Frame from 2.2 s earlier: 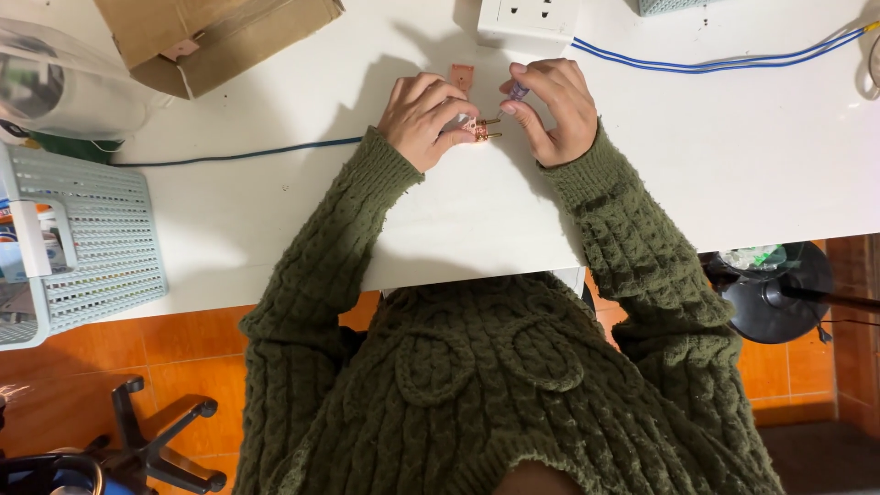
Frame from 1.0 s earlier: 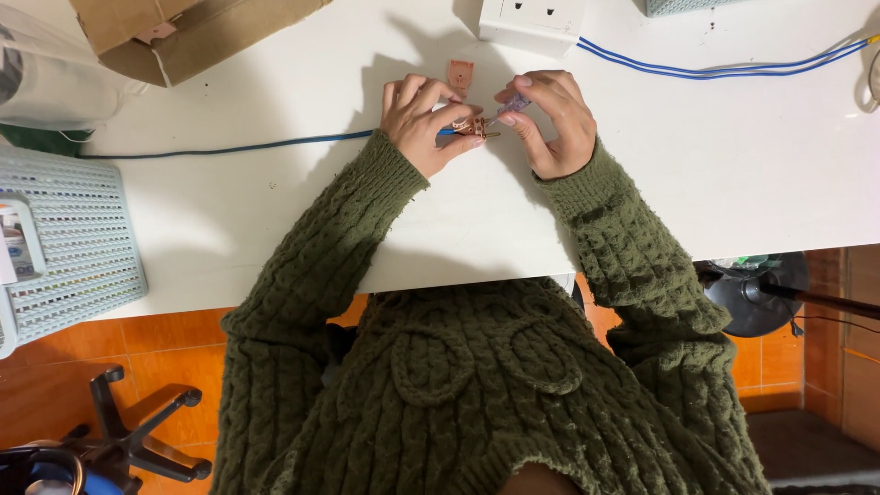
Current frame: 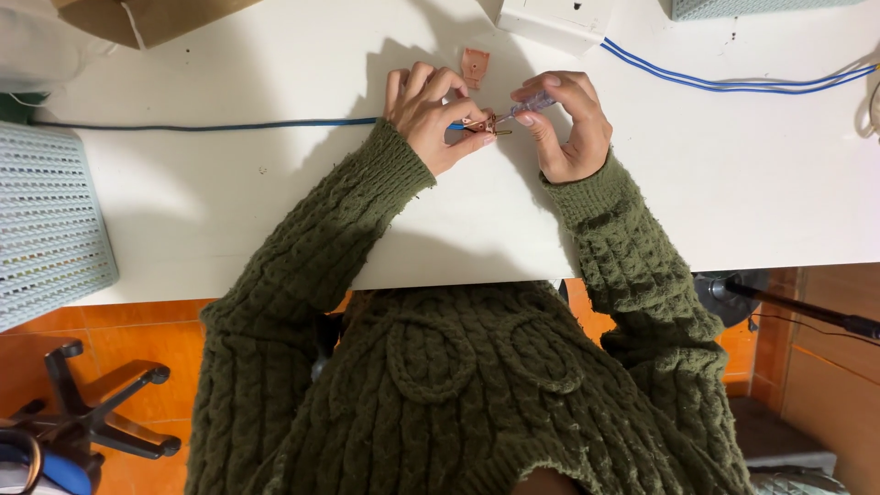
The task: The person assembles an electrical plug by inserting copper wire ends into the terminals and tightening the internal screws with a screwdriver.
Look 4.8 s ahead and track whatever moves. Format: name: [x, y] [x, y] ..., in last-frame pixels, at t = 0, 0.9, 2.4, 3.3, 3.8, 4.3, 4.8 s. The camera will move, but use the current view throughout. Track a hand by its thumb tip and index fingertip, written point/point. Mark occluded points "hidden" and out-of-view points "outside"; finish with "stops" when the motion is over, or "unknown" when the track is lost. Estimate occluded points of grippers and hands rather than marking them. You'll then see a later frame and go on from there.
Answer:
clear-handled screwdriver: [527, 107] [519, 109] [511, 122] [510, 108] stops
dark blue cable: [227, 128] [217, 127] [226, 126] [239, 118] stops
right hand: [529, 110]/[544, 80] [515, 111]/[532, 88] [503, 123]/[512, 109] [510, 110]/[512, 79] [500, 117]/[507, 78] [508, 110]/[512, 79] [505, 117]/[505, 78]

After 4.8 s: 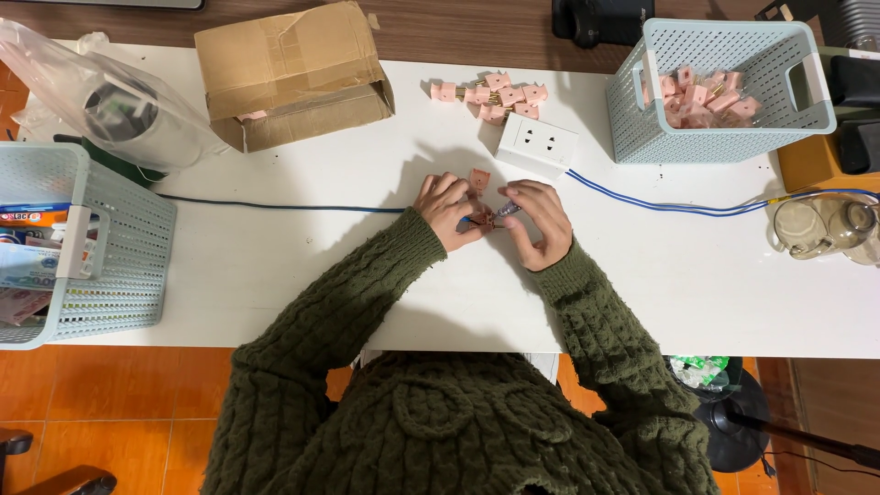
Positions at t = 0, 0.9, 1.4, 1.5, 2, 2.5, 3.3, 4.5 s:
clear-handled screwdriver: [507, 210] [505, 211] [503, 212] [504, 211] [533, 200] [563, 187] [520, 200] [521, 216]
pink plug cover: [478, 180] [478, 180] [478, 180] [478, 180] [478, 180] [484, 183] [479, 193] [490, 213]
left hand: [489, 226]/[472, 220] [490, 225]/[479, 217] [490, 224]/[477, 217] [492, 225]/[478, 217] [492, 232]/[477, 218] [471, 197]/[470, 187] [474, 204]/[472, 193] [480, 217]/[486, 201]
right hand: [504, 217]/[505, 191] [503, 214]/[505, 200] [496, 219]/[499, 198] [506, 214]/[502, 194] [537, 202]/[551, 177] [550, 187]/[564, 157] [511, 195]/[505, 179] [489, 227]/[498, 204]

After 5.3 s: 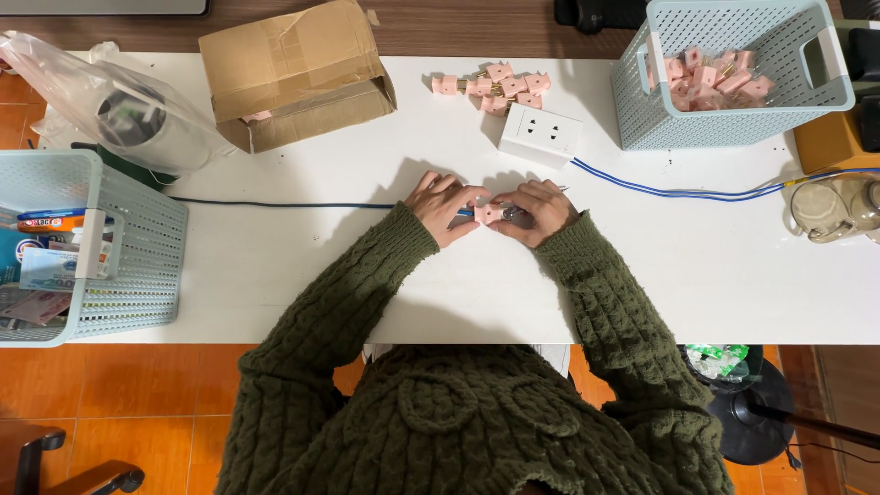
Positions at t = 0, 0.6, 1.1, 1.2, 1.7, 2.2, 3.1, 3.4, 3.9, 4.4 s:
clear-handled screwdriver: [518, 210] [514, 213] [514, 208] [515, 207] [529, 196] [501, 203] [494, 200] [495, 197] [502, 186] [500, 188]
pink plug body with brass prongs: [487, 216] [488, 213] [489, 202] [490, 203] [456, 162] [443, 159] [459, 177] [464, 186] [471, 185] [472, 187]
pink plug cover: [487, 213] [488, 210] [490, 198] [490, 199] [456, 160] [442, 158] [460, 175] [466, 184] [473, 183] [477, 185]
left hand: [477, 224]/[485, 196] [480, 211]/[485, 183] [482, 206]/[487, 184] [483, 209]/[490, 186] [453, 170]/[455, 147] [438, 167]/[446, 148] [455, 186]/[461, 166] [461, 193]/[470, 172] [462, 193]/[475, 167] [463, 191]/[480, 170]
right hand: [490, 228]/[495, 202] [487, 224]/[491, 200] [484, 213]/[490, 198] [485, 213]/[491, 200] [506, 185]/[505, 178] [472, 207]/[476, 203] [476, 205]/[476, 193] [476, 198]/[478, 190] [472, 194]/[483, 170] [467, 194]/[480, 179]

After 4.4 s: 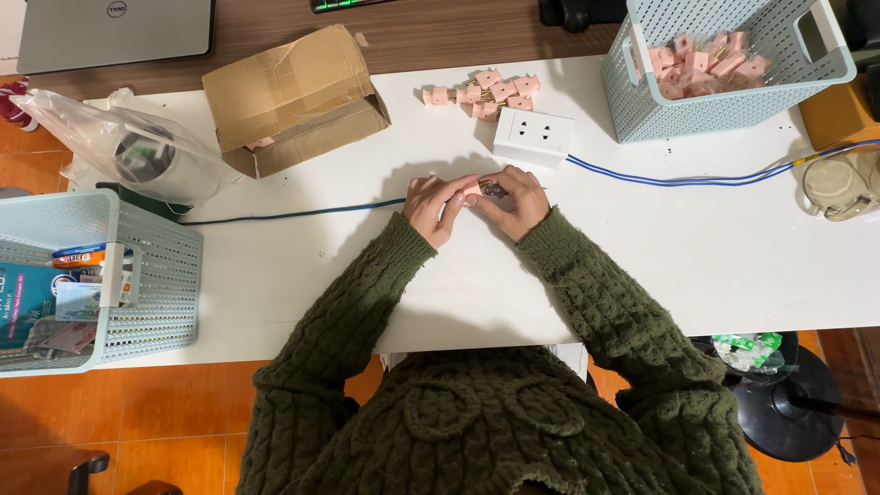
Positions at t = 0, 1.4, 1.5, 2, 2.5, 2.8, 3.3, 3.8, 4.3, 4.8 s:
left hand: [461, 197]/[477, 175] [464, 199]/[477, 175] [463, 199]/[476, 176] [464, 199]/[477, 176] [465, 197]/[477, 174] [462, 197]/[475, 175] [462, 197]/[475, 174] [462, 197]/[476, 175] [474, 211]/[475, 173] [471, 202]/[468, 177]

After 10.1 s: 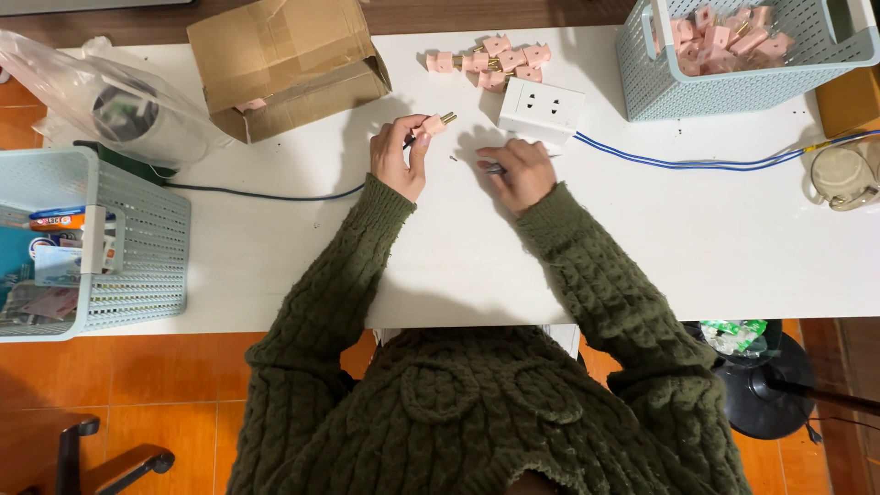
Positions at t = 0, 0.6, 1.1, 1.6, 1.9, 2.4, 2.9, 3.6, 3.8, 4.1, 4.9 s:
clear-handled screwdriver: [500, 168] [464, 160] [469, 160] [478, 157] [480, 162] [479, 166] [477, 166] [494, 153] [508, 141] [547, 129] [494, 142]
pink plug body with brass prongs: [433, 125] [435, 129] [435, 128] [440, 134] [451, 143] [457, 146] [456, 145] [457, 146] [450, 137] [435, 121] [427, 111]
pink plug cover: [433, 125] [435, 129] [435, 128] [440, 134] [450, 141] [456, 145] [455, 144] [457, 145] [450, 137] [435, 121] [425, 113]
dark blue cable: [286, 198] [285, 194] [281, 196] [277, 192] [282, 188] [282, 186] [281, 185] [284, 188] [279, 186] [271, 184] [267, 185]
left hand: [427, 136]/[425, 122] [429, 138]/[427, 125] [428, 137]/[424, 126] [432, 140]/[429, 132] [448, 146]/[452, 142] [452, 148]/[460, 143] [452, 147]/[459, 140] [455, 156]/[455, 145] [446, 144]/[447, 133] [428, 129]/[431, 120] [420, 117]/[424, 107]
right hand: [478, 167]/[481, 154] [448, 162]/[450, 156] [457, 163]/[459, 156] [465, 160]/[462, 153] [464, 158]/[460, 152] [459, 160]/[456, 155] [458, 159]/[461, 151] [458, 155]/[478, 137] [496, 135]/[487, 127] [532, 121]/[529, 105] [497, 148]/[497, 132]

